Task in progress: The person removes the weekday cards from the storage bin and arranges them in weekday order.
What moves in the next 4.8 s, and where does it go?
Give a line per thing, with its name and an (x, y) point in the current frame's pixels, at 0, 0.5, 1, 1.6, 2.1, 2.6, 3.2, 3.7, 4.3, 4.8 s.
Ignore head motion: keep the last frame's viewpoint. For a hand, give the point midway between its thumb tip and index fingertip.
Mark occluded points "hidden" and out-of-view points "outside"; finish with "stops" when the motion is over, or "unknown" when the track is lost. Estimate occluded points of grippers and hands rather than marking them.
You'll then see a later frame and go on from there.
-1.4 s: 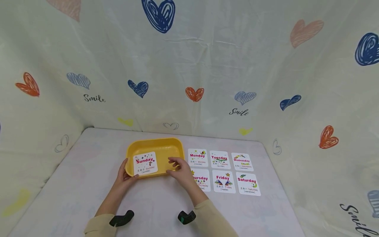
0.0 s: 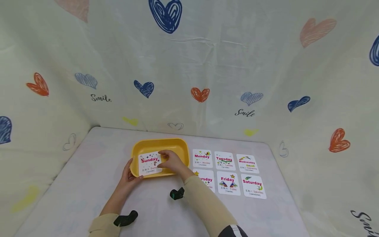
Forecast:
right hand: (155, 161) (152, 161) (150, 163) (150, 166) (152, 163) (153, 163) (153, 164) (157, 168) (154, 164) (150, 164)

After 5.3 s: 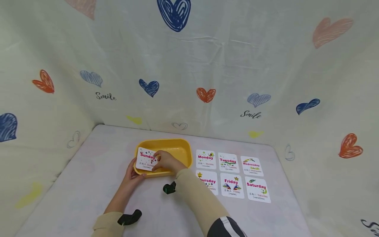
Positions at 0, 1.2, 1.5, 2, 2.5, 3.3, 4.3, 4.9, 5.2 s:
white Sunday flashcard: (147, 159) (146, 159) (146, 162) (148, 160) (149, 160) (158, 157) (172, 173) (184, 184) (191, 193)
right hand: (149, 164) (147, 165) (147, 166) (149, 163) (152, 161) (165, 155) (181, 169) (193, 180) (200, 189)

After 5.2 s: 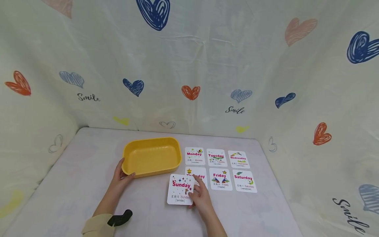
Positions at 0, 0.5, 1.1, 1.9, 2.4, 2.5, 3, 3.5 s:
white Sunday flashcard: (181, 190) (192, 199) (197, 204) stops
right hand: (190, 185) (200, 196) (206, 201) (204, 204) stops

